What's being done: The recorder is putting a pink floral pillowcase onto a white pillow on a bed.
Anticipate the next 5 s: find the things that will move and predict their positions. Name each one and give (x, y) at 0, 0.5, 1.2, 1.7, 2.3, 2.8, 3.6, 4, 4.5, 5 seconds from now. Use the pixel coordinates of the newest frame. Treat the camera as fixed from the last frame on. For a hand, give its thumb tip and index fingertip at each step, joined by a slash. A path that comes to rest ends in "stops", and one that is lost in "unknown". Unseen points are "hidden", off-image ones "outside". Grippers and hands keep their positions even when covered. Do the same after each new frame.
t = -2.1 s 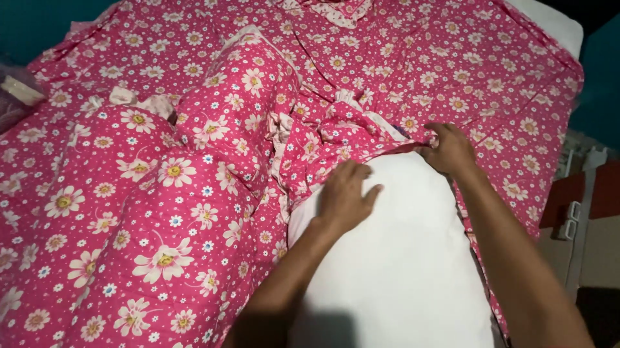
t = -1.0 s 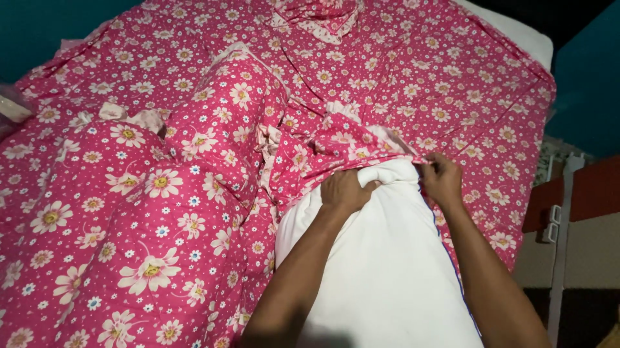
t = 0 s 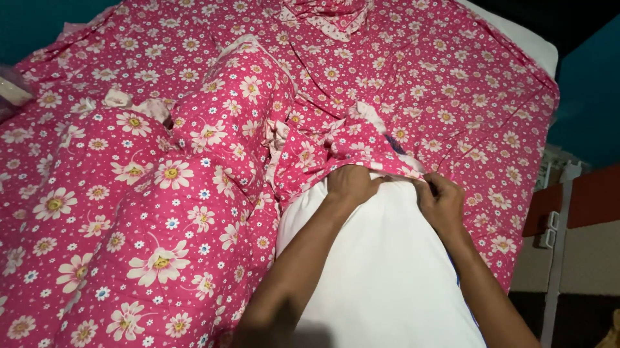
white pillow: (376, 266) (370, 264) (356, 267) (328, 259) (323, 261) (321, 257) (310, 261) stops
pink floral pillowcase: (344, 150) (343, 157) (337, 159) (321, 153) (309, 152) (325, 154) (315, 165) (317, 164) (320, 165) (322, 163)
left hand: (388, 184)/(374, 170) (374, 214)/(361, 185) (312, 208)/(288, 187) (276, 189)/(269, 169) (268, 187)/(265, 181) (303, 163)/(311, 146) (247, 196)/(246, 192) (250, 196)/(247, 195) (264, 204)/(267, 184) (257, 195)/(250, 180)
right hand: (420, 181)/(421, 182) (432, 215)/(426, 195) (377, 213)/(402, 175) (379, 194)/(386, 177) (349, 173)/(348, 164) (358, 177)/(354, 177) (341, 205)/(338, 201) (346, 203)/(344, 201) (362, 204)/(359, 202) (354, 210)/(353, 209)

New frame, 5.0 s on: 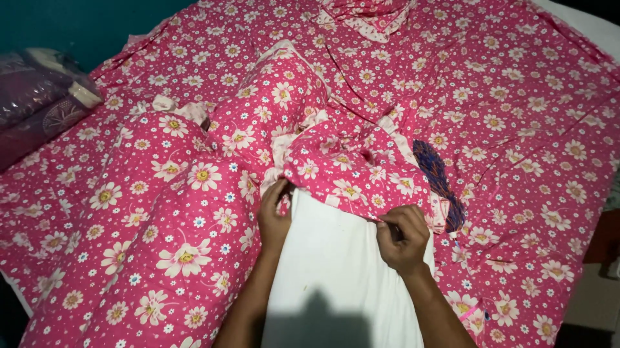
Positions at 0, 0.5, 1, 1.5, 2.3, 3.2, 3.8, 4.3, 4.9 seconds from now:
white pillow: (337, 269) (339, 273) (339, 273) (339, 273) (339, 273) (351, 276) (359, 278) (355, 278) (348, 281)
left hand: (288, 198)/(283, 183) (306, 201)/(286, 171) (289, 205)/(284, 209) (295, 210)/(293, 202) (309, 220)/(305, 213) (416, 243)/(415, 221) (418, 226)/(411, 207) (395, 211)/(393, 196) (376, 247)/(371, 225)
right hand: (386, 220)/(385, 219) (373, 219)/(376, 219) (375, 216)/(379, 216) (384, 217)/(384, 214) (392, 225)/(394, 226) (428, 213)/(429, 204) (431, 209)/(430, 206) (426, 221)/(423, 215) (396, 222)/(398, 195)

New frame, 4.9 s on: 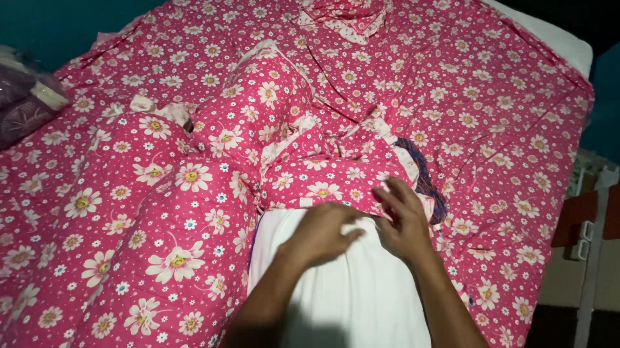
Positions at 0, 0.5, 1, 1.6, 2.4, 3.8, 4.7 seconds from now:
white pillow: (339, 273) (339, 273) (334, 272) (324, 275) (339, 268) stops
pink floral pillowcase: (339, 169) (340, 173) (339, 171) (339, 174) (338, 173) (343, 181) (347, 172)
left hand: (363, 239)/(357, 218) (310, 214)/(313, 206) (297, 209)/(296, 199) (278, 204)/(276, 205) (296, 159)/(276, 152) (311, 163)/(310, 144) (287, 150)/(262, 121)
right hand: (381, 215)/(382, 189) (371, 222)/(373, 218) (345, 221)/(341, 194) (329, 217)/(327, 208) (335, 189)/(340, 174) (367, 160)/(363, 140) (411, 152)/(431, 123)

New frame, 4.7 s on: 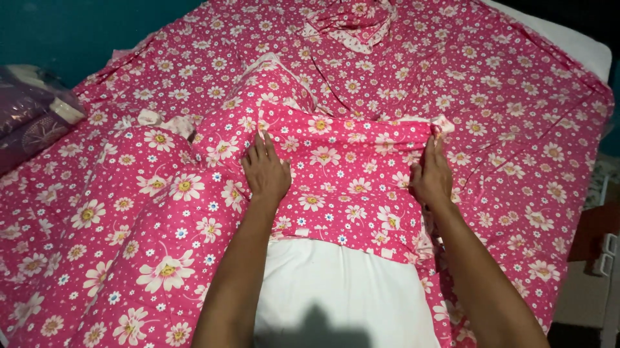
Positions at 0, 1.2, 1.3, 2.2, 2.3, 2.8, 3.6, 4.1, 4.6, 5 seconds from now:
white pillow: (337, 285) (338, 289) (336, 291) (310, 303) (310, 303) (287, 292) (276, 298) (277, 297) (273, 298) (278, 296)
pink floral pillowcase: (349, 184) (348, 196) (346, 196) (339, 200) (337, 200) (298, 185) (286, 181) (284, 183) (285, 179) (290, 181)
left hand: (288, 162)/(263, 134) (295, 207)/(269, 194) (291, 209)/(264, 194) (260, 249)/(258, 244) (258, 247)/(257, 244) (247, 215)/(243, 211) (225, 217)/(220, 208) (238, 237)/(218, 212) (263, 215)/(249, 183) (260, 218)/(256, 206)
right hand: (415, 163)/(435, 133) (381, 198)/(392, 191) (382, 200)/(395, 191) (322, 246)/(322, 242) (323, 246)/(324, 244) (333, 226)/(331, 227) (266, 254)/(266, 229) (271, 231)/(279, 210) (285, 232)/(287, 223) (290, 237)/(295, 241)

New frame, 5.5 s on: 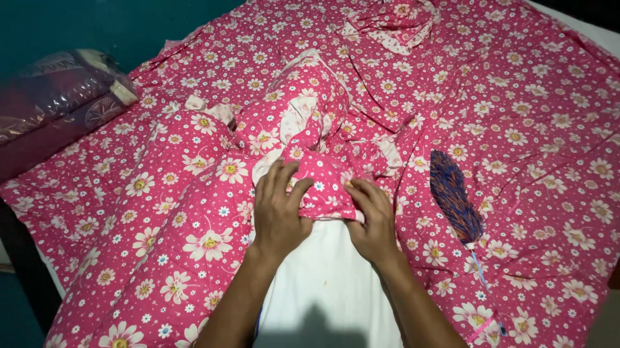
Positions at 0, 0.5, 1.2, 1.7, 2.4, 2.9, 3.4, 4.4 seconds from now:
white pillow: (322, 273) (321, 272) (328, 274) (331, 279) (344, 271) (391, 282) (398, 272) (400, 282)
pink floral pillowcase: (329, 169) (329, 172) (332, 177) (339, 187) (345, 180) (392, 186) (386, 172) (387, 185)
left hand: (309, 200)/(302, 177) (308, 198)/(301, 192) (289, 215)/(298, 199) (303, 226)/(294, 227) (311, 210)/(290, 201) (315, 203)/(308, 203) (357, 214)/(358, 197) (437, 256)/(435, 236)
right hand: (350, 214)/(353, 186) (355, 215)/(349, 209) (376, 228)/(369, 211) (378, 245)/(371, 236) (398, 213)/(407, 207) (429, 224)/(465, 193) (445, 207)/(444, 187) (470, 221)/(471, 209)

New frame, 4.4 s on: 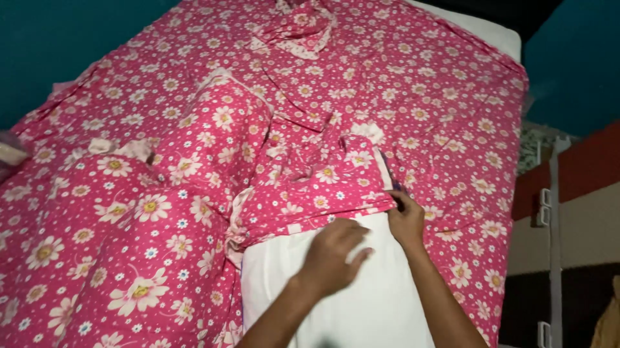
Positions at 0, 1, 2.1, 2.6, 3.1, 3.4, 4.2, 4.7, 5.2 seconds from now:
white pillow: (334, 278) (348, 274) (336, 292) (319, 302) (317, 301) (324, 301) (320, 303) (324, 312) (326, 315)
pink floral pillowcase: (315, 189) (326, 182) (322, 197) (319, 201) (317, 203) (313, 210) (311, 210) (314, 220) (311, 218)
left hand: (361, 244)/(356, 226) (361, 211)/(356, 200) (346, 270)/(337, 245) (268, 248)/(264, 240) (252, 252)/(253, 250) (262, 268)/(255, 267) (256, 222)/(243, 209) (250, 238)/(247, 238) (238, 244)/(239, 246)
right hand: (392, 203)/(390, 192) (385, 212)/(378, 200) (383, 241)/(384, 226) (348, 254)/(348, 246) (342, 253)/(351, 238) (369, 246)/(374, 242) (343, 221)/(343, 215) (350, 242)/(352, 243) (368, 228)/(369, 222)

